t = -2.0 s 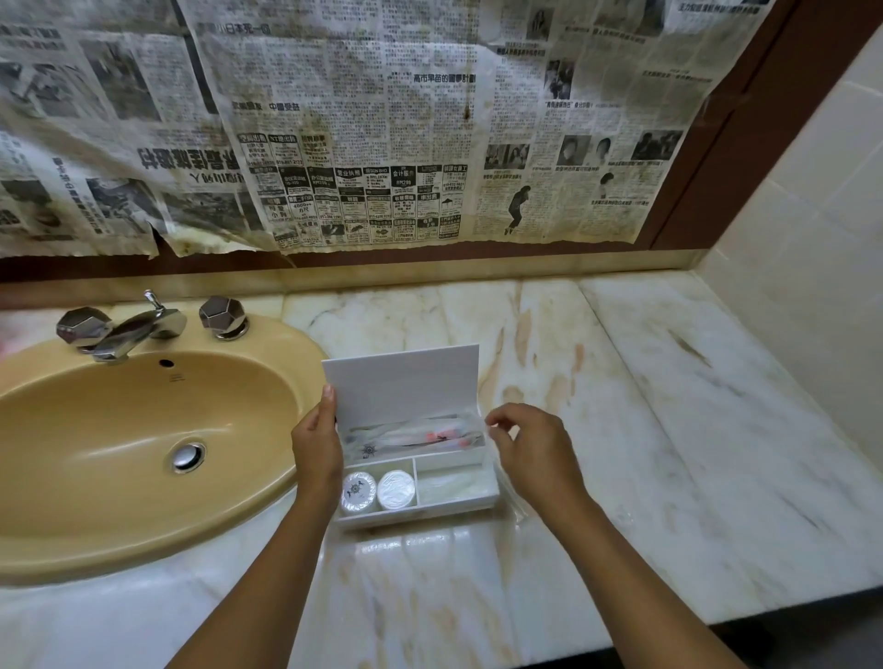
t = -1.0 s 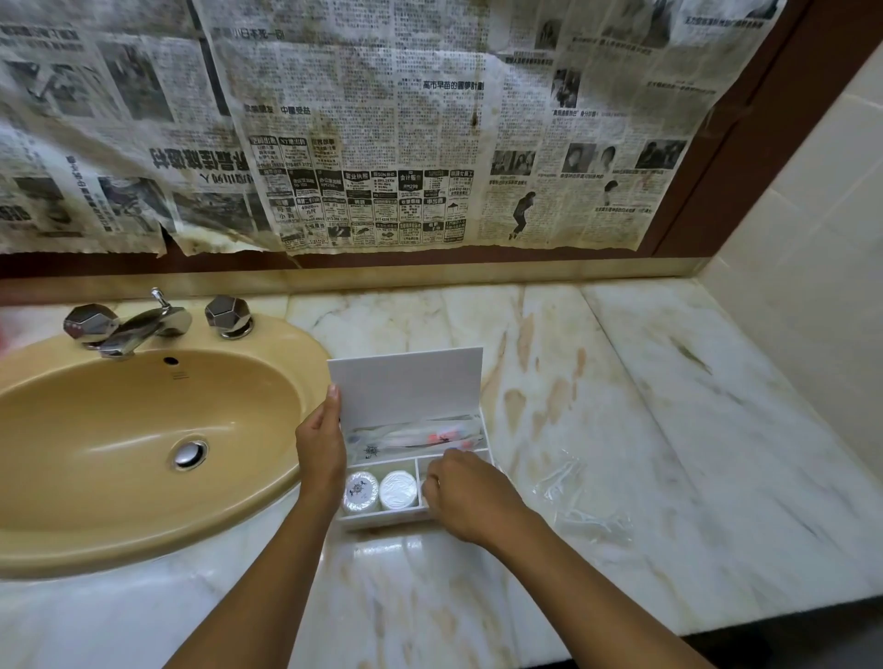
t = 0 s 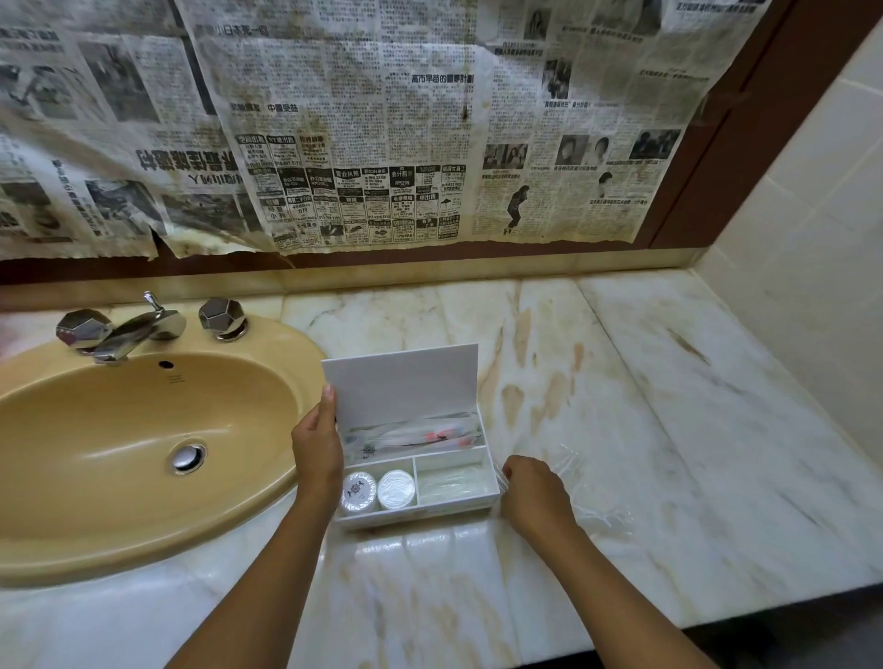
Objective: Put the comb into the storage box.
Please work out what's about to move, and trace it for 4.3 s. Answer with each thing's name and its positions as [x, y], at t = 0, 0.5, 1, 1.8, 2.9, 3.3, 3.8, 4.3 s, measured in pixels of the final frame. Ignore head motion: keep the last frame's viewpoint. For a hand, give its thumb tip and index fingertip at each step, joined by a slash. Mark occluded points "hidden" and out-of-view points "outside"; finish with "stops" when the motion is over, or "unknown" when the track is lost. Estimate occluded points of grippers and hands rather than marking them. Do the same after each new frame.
white floss pick: [501, 476] [513, 478] [431, 440] hidden hidden hidden hidden hidden
white floss pick: hidden hidden hidden hidden hidden hidden [503, 432] [431, 483]
right hand: [522, 492]/[509, 489] [511, 486]/[519, 479] [462, 455]/[439, 455] [458, 490]/[449, 490] [416, 469]/[424, 473] [510, 465]/[507, 442] [517, 427]/[504, 421] [456, 486]/[438, 481]

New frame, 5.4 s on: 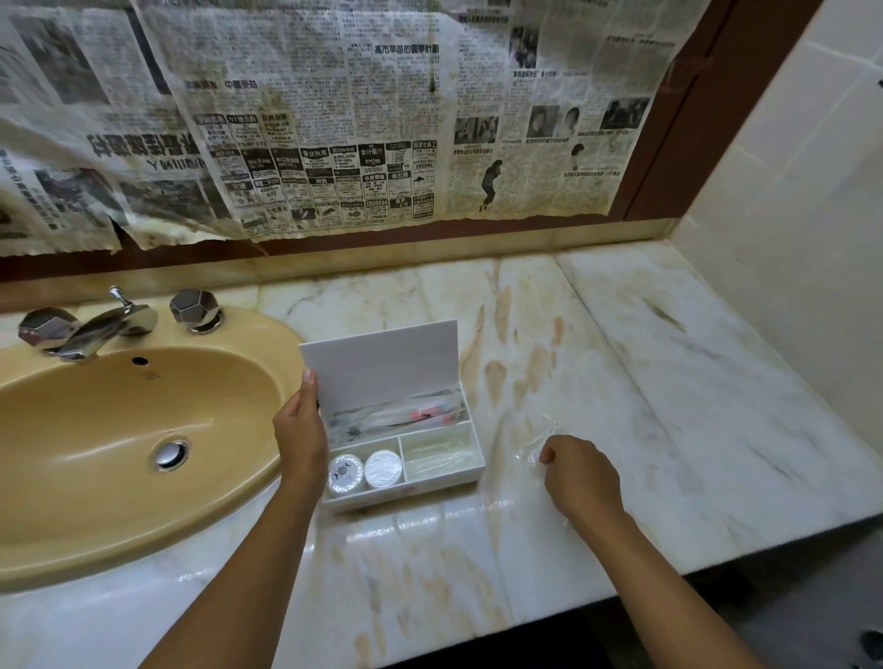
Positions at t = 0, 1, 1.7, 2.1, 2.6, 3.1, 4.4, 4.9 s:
white floss pick: [535, 454] [425, 445] hidden hidden hidden hidden hidden hidden
white floss pick: hidden hidden hidden [532, 440] [517, 409] hidden hidden hidden
right hand: [569, 467]/[547, 459] [446, 437]/[425, 437] [474, 406]/[458, 408] [551, 451]/[534, 437] [526, 408]/[515, 410] [447, 452]/[435, 452] [531, 462]/[558, 430] [535, 447]/[516, 440]

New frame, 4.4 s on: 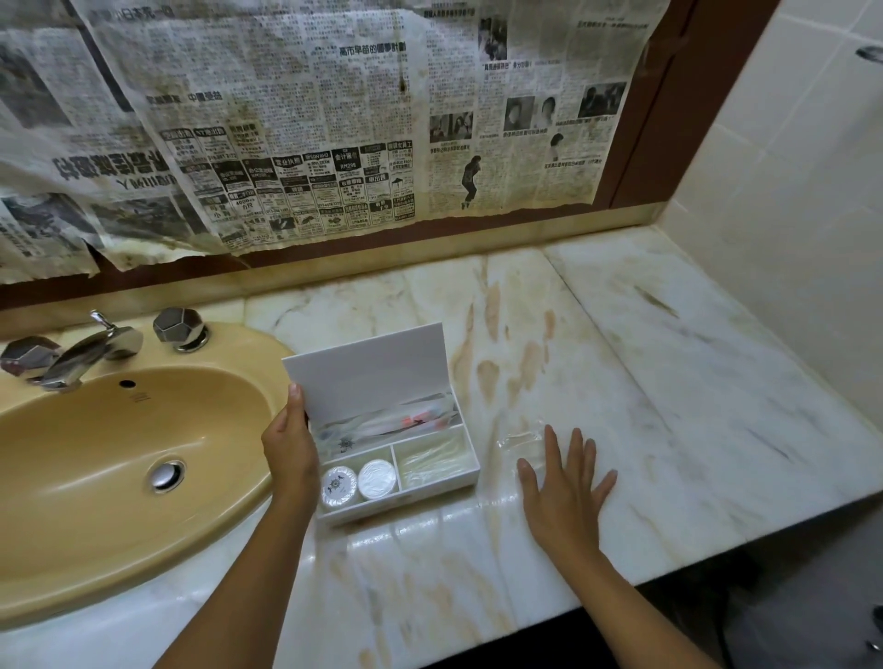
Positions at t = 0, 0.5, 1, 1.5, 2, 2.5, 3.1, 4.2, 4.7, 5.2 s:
white floss pick: hidden [509, 439] [440, 414] hidden hidden hidden hidden hidden hidden hidden
white floss pick: hidden hidden hidden hidden hidden [519, 457] [448, 417] hidden hidden hidden
white floss pick: hidden hidden hidden hidden hidden hidden hidden hidden [531, 459] [445, 423]
right hand: [528, 460]/[553, 426] [532, 445]/[512, 439] [453, 414]/[446, 412] [412, 461]/[426, 486] [505, 431]/[492, 421] [550, 454]/[524, 456] [459, 414]/[450, 414] [486, 427]/[471, 421] [561, 464]/[534, 455] [469, 422]/[448, 416]

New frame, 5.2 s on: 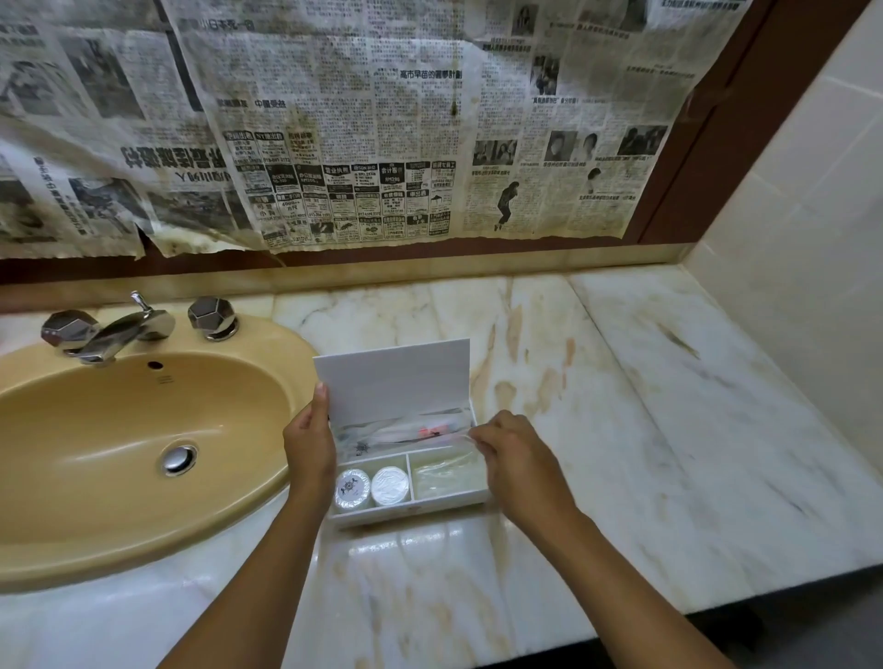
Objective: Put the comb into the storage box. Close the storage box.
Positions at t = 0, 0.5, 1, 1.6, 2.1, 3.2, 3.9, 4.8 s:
white storage box with hinged lid: [403, 440] [403, 442] [403, 443] [403, 441] [402, 440] [403, 442] [400, 466] [404, 461]
white floss pick: [464, 437] [431, 474] hidden hidden hidden hidden hidden hidden
white floss pick: hidden hidden hidden [541, 520] [525, 480] hidden hidden hidden
left hand: [321, 383]/[345, 403] [321, 384]/[344, 399] [320, 383]/[344, 403] [321, 383]/[344, 405] [322, 383]/[344, 404] [315, 385]/[345, 399] [283, 391]/[342, 410] [332, 416]/[336, 411]
right hand: [487, 439]/[466, 431] [459, 484]/[451, 499] [439, 473]/[436, 489] [565, 512]/[545, 517] [545, 480]/[525, 482] [405, 385]/[391, 375] [427, 415]/[394, 419] [434, 460]/[428, 454]

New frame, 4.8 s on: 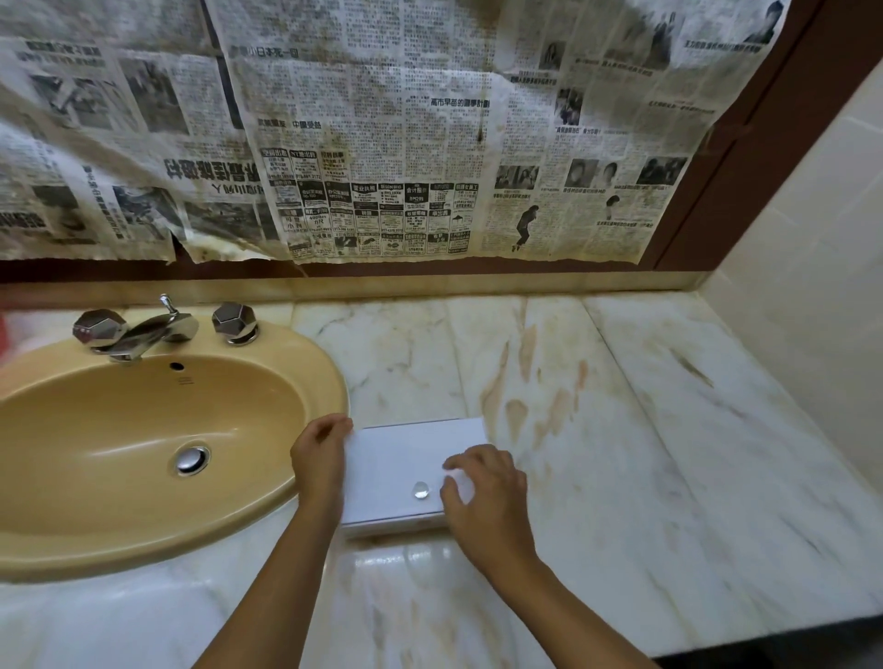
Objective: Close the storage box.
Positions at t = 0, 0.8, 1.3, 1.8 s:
white storage box with hinged lid: [415, 475] [412, 431] [406, 337] [405, 328]
left hand: [347, 425]/[350, 420] [348, 409]/[343, 408] [357, 318]/[353, 323] [358, 309]/[351, 313]
right hand: [446, 475]/[440, 469] [469, 417]/[474, 409] [453, 323]/[460, 324] [448, 315]/[465, 318]

